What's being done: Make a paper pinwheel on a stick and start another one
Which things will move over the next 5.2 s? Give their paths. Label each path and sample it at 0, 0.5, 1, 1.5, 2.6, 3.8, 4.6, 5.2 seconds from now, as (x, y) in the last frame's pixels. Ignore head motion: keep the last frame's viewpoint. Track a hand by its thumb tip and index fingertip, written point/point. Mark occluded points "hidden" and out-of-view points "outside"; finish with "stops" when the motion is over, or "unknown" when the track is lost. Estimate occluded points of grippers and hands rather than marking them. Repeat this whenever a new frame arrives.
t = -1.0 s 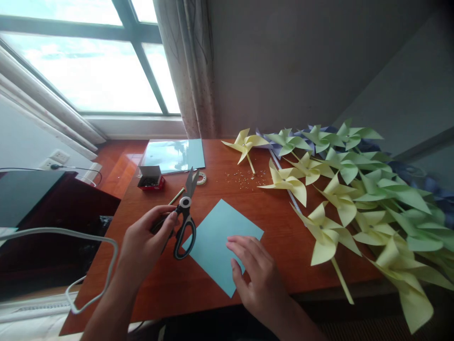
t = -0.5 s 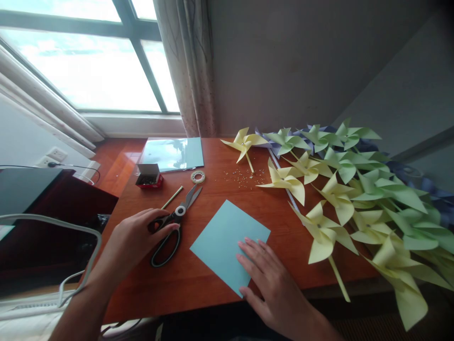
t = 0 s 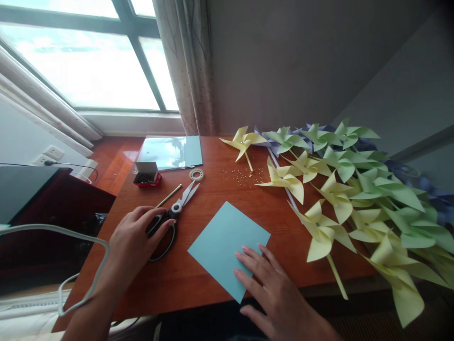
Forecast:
light blue paper square: (228, 246) (229, 244) (226, 233) (218, 233) (231, 244) stops
left hand: (169, 218)/(165, 212) (222, 268)/(225, 240) (220, 257)/(225, 233) (242, 274)/(239, 243) (223, 230)/(224, 226) (225, 232)/(226, 233) stops
right hand: (245, 303)/(235, 276) (248, 263)/(239, 248) (239, 229)/(234, 212) (229, 220)/(219, 207) (233, 227)/(226, 225) (231, 225)/(231, 228) stops

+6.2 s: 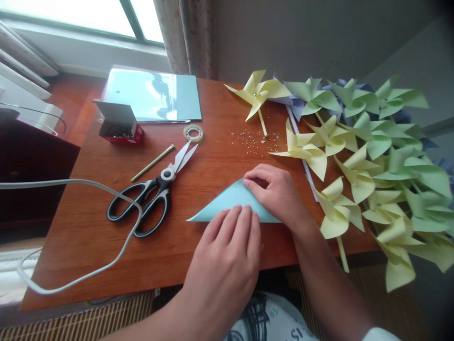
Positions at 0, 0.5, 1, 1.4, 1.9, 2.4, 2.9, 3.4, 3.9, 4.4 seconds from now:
light blue paper square: (236, 201) (235, 200) (234, 199) (234, 199) (239, 198) (240, 198) (241, 199) (241, 204) (243, 206) (247, 209)
left hand: (253, 239)/(258, 214) (254, 246)/(252, 214) (261, 251)/(251, 215) (273, 286)/(253, 218) (264, 289)/(258, 223) (267, 280)/(254, 219) (266, 279)/(258, 221) (247, 279)/(237, 223) (216, 273)/(196, 225) (244, 277)/(234, 232)
right hand: (246, 181)/(242, 185) (245, 179)/(242, 183) (246, 181)/(243, 183) (244, 185)/(241, 187) (258, 205)/(250, 192) (261, 216)/(255, 197) (298, 228)/(283, 205) (265, 245)/(258, 220) (265, 246)/(258, 220) (269, 224)/(268, 202)

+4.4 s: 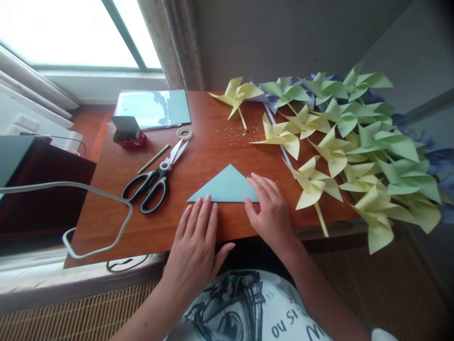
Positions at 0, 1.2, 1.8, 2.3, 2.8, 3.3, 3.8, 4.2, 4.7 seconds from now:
light blue paper square: (228, 187) (222, 194) (223, 206) (222, 197) (221, 192) (216, 191) (222, 190) (230, 220) (231, 224)
left hand: (230, 242)/(218, 205) (209, 223)/(219, 216) (189, 224)/(201, 216) (197, 217)/(200, 204) (245, 240)/(240, 208) (246, 236)/(238, 205) (240, 229)/(239, 203) (226, 205)/(226, 209) (228, 206)/(230, 210)
right hand: (248, 198)/(245, 180) (231, 222)/(219, 212) (240, 256)/(230, 210) (243, 201)/(238, 191) (239, 193)/(235, 185) (224, 176)/(225, 169) (228, 182)/(227, 185) (230, 201)/(229, 203) (230, 198)/(231, 202)

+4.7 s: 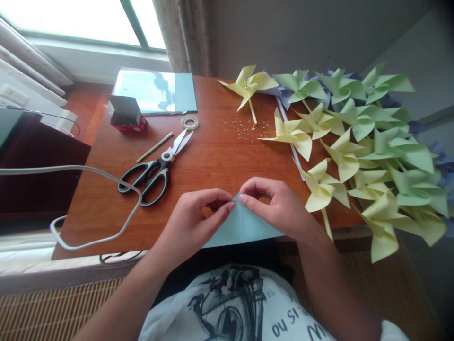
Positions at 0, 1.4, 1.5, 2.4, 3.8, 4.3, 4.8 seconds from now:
light blue paper square: (239, 225) (240, 224) (239, 224) (240, 219) (229, 178) (229, 177) (232, 177)
left hand: (237, 206)/(237, 209) (235, 209)/(235, 210) (235, 208)/(236, 210) (234, 202)/(233, 206) (261, 239)/(244, 194) stops
right hand: (239, 197)/(240, 202) (241, 197)/(240, 202) (241, 196)/(241, 201) (242, 195)/(242, 200) (236, 158)/(235, 160) (241, 174)/(239, 176) (261, 190)/(252, 179)

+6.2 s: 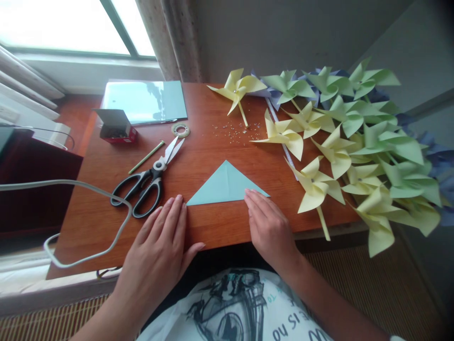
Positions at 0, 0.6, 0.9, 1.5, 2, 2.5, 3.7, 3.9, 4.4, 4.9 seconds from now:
light blue paper square: (227, 185) (226, 185) (226, 182) (226, 186) (222, 186) (228, 186) (232, 193) (243, 205) (245, 212) (243, 212)
left hand: (203, 243)/(190, 203) (232, 246)/(222, 206) (251, 240)/(239, 200) (247, 236)/(236, 199) (246, 234)/(238, 199) (232, 225)/(232, 201) (223, 211)/(229, 206) (222, 214)/(231, 207) (234, 213)/(237, 216) (231, 212)/(231, 221)
right hand: (254, 213)/(240, 196) (254, 198)/(241, 194) (257, 190)/(249, 179) (252, 193)/(249, 193) (237, 187)/(229, 171) (240, 202)/(236, 180) (244, 218)/(236, 211) (263, 228)/(261, 201) (259, 207)/(254, 198) (256, 206)/(251, 196)

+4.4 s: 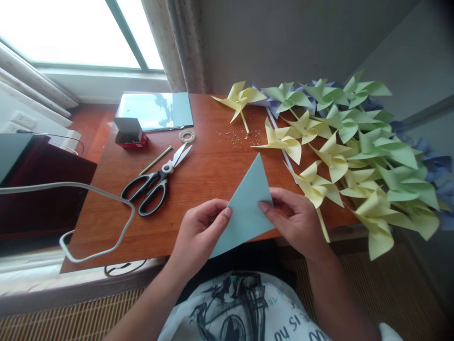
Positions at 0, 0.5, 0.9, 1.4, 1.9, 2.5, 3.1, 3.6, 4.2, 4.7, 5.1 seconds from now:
light blue paper square: (247, 210) (245, 211) (245, 211) (231, 234) (233, 226) (246, 221) (244, 219) (243, 218) (242, 217) (238, 212) (237, 205)
left hand: (236, 210)/(239, 215) (234, 210)/(234, 220) (233, 209)/(234, 221) (234, 207)/(235, 216) (237, 213)/(239, 213) (241, 221)/(240, 222) (233, 215)/(228, 215) (232, 213)/(227, 214) (229, 212)/(226, 215) (223, 208)/(219, 209) (219, 202)/(214, 202)
right hand: (259, 206)/(255, 198) (257, 204)/(252, 195) (257, 204)/(252, 195) (252, 226)/(238, 225) (260, 233)/(232, 223) (252, 205)/(253, 207) (250, 205)/(250, 207) (251, 202)/(248, 206) (250, 201)/(246, 204) (246, 202)/(244, 207) (247, 205)/(246, 212)

